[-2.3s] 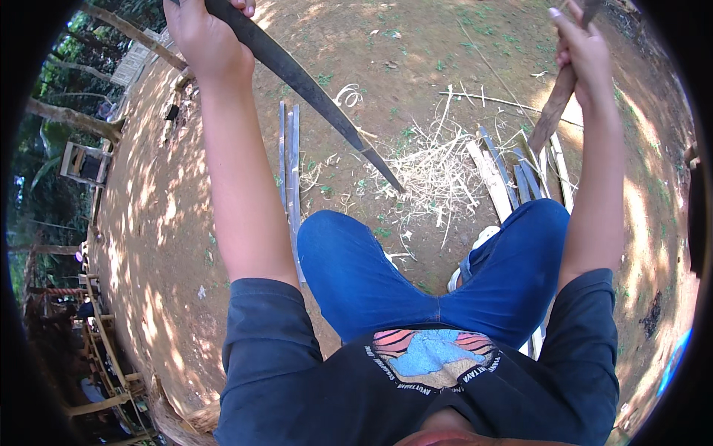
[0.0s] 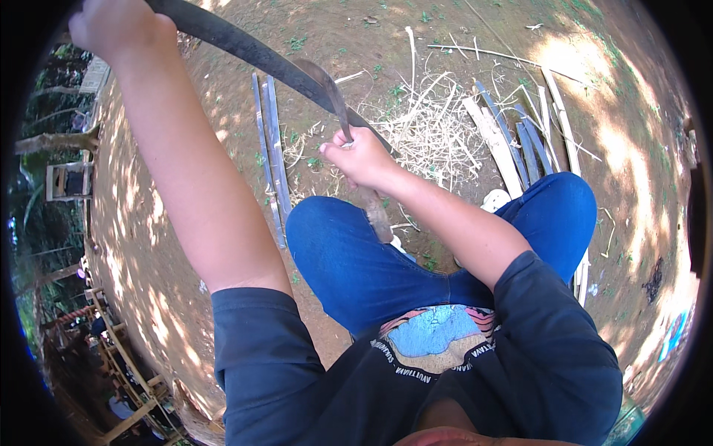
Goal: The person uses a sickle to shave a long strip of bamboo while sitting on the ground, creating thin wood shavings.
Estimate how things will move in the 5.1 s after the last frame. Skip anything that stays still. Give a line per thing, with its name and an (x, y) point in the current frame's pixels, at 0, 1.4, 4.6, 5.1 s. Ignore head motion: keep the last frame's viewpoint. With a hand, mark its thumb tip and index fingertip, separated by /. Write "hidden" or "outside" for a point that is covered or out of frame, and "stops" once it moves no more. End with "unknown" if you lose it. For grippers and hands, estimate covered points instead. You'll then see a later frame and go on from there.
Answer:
sickle with wooden handle: (348, 136) (358, 145) (350, 148) (330, 142)
right hand: (323, 147)/(345, 156) (341, 165)/(361, 166) (334, 173)/(354, 174) (322, 171)/(343, 173)

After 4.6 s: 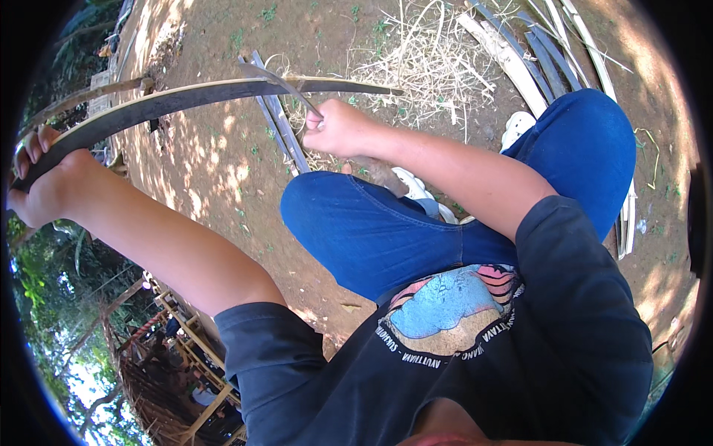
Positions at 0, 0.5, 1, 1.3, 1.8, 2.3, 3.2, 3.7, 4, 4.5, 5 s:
sickle with wooden handle: (314, 111) (290, 114) (283, 117) (303, 111) (306, 113) (329, 124) (357, 110) (326, 113) (332, 106) (317, 114) (303, 122)
right hand: (307, 142)/(326, 138) (292, 145)/(313, 141) (274, 146)/(299, 139) (278, 128)/(308, 137) (287, 118)/(313, 139) (312, 133)/(333, 149) (331, 124)/(354, 140) (311, 125)/(331, 138) (319, 119)/(332, 134) (303, 123)/(326, 136) (299, 136)/(320, 149)

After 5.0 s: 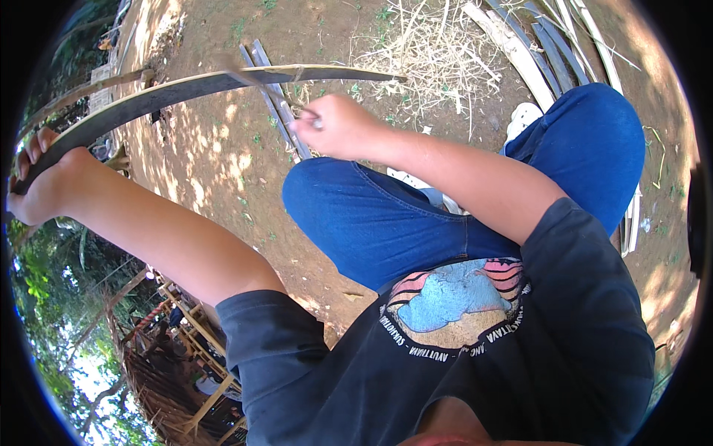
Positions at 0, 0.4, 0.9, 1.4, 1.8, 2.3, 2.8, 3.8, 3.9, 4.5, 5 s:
long bamboo strip with dark outer skin: (198, 86) (193, 103) (194, 117) (196, 110) (192, 108) (179, 106) (187, 119) (201, 107) (202, 107) (192, 106) (174, 95)
sickle with wooden handle: (303, 110) (330, 104) (319, 72) (324, 70) (320, 66) (329, 14) (406, 24) (281, 134) (282, 131) (332, 108) (308, 113)
right hand: (299, 125)/(321, 137) (315, 116)/(336, 125) (288, 97)/(296, 91) (295, 92)/(297, 91) (290, 90)/(296, 91) (263, 21)/(268, 24) outside (267, 140)/(299, 160) (263, 143)/(299, 164) (316, 117)/(342, 135) (291, 134)/(332, 139)

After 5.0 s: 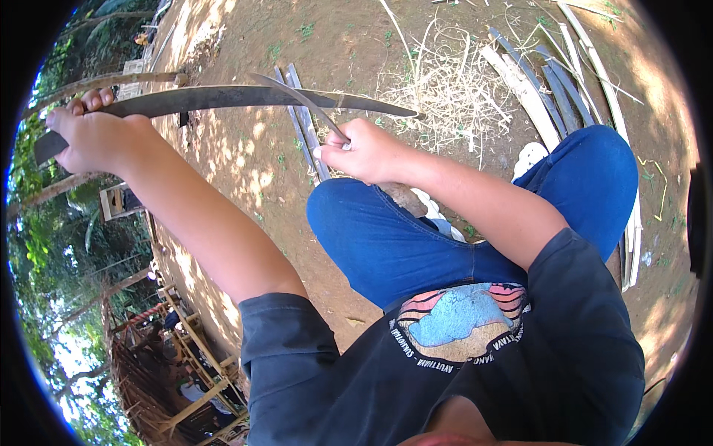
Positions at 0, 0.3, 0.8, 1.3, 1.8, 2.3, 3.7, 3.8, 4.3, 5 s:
long bamboo strip with dark outer skin: (228, 97) (219, 96) (221, 115) (199, 126) (209, 119) (219, 123) (226, 103) (221, 111) (230, 100) (242, 93)
sickle with wooden handle: (340, 134) (398, 125) (429, 94) (259, 167) (359, 128) (329, 147) (239, 144) (273, 142) (383, 122) (387, 127)
left hand: (56, 116)/(64, 119) (55, 113)/(66, 111) (49, 163)/(44, 144) (54, 149)/(47, 137) (58, 142)/(53, 135) (56, 152)/(52, 147) (58, 125)/(54, 117) (55, 137)/(51, 132) (54, 125)/(47, 119) (59, 106)/(53, 105)
right hand: (323, 150)/(358, 159) (386, 138)/(403, 144) (422, 96)/(421, 82) (264, 190)/(280, 185) (353, 153)/(367, 153) (324, 166)/(338, 164) (248, 171)/(268, 169) (272, 166)/(289, 166) (379, 138)/(387, 134) (384, 144)/(391, 143)

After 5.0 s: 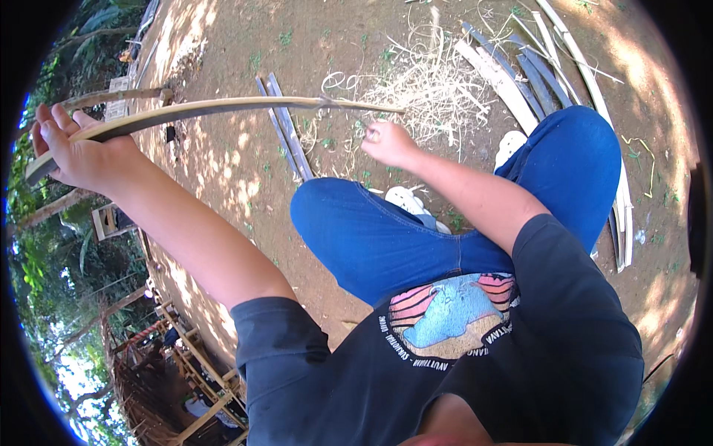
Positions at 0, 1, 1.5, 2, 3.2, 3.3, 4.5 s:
long bamboo strip with dark outer skin: (217, 106) (211, 142) (193, 154) (185, 153) (199, 121) (195, 121) (193, 118)
sickle with wooden handle: (367, 128) (356, 119) (307, 157) (301, 160) (380, 120) (363, 119) (280, 130)
left hand: (46, 128)/(41, 127) (56, 201)/(42, 217) (36, 240)/(51, 233) (30, 239)/(49, 238) (35, 199)/(39, 194) (34, 199)/(38, 194) (33, 196)/(36, 189)
right hand: (365, 145)/(372, 144) (348, 136)/(357, 141) (299, 176)/(314, 174) (291, 179)/(309, 179) (381, 137)/(389, 140) (357, 134)/(369, 139) (271, 150)/(288, 152)

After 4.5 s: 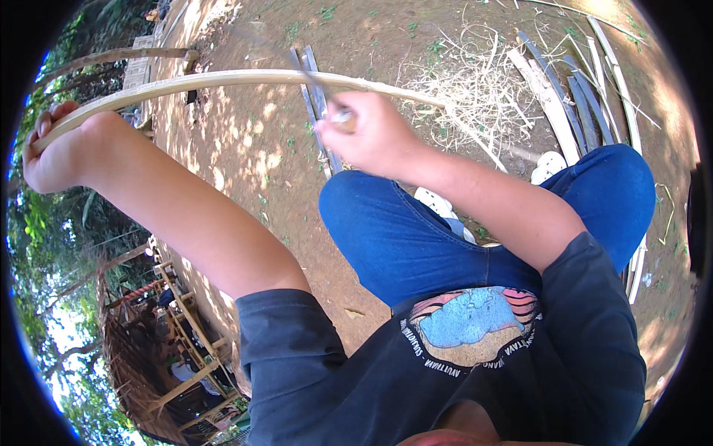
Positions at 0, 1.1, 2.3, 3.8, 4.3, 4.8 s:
long bamboo strip with dark outer skin: (232, 77) (233, 69) (223, 72) (251, 70) (250, 78) (254, 68)
sickle with wooden handle: (333, 106) (259, 117) (378, 109) (435, 104) (386, 113) (411, 105)
right hand: (320, 126)/(338, 131) (273, 146)/(290, 142) (378, 133)/(387, 133) (428, 125)/(434, 125) (381, 135)/(388, 134) (402, 131)/(410, 131)

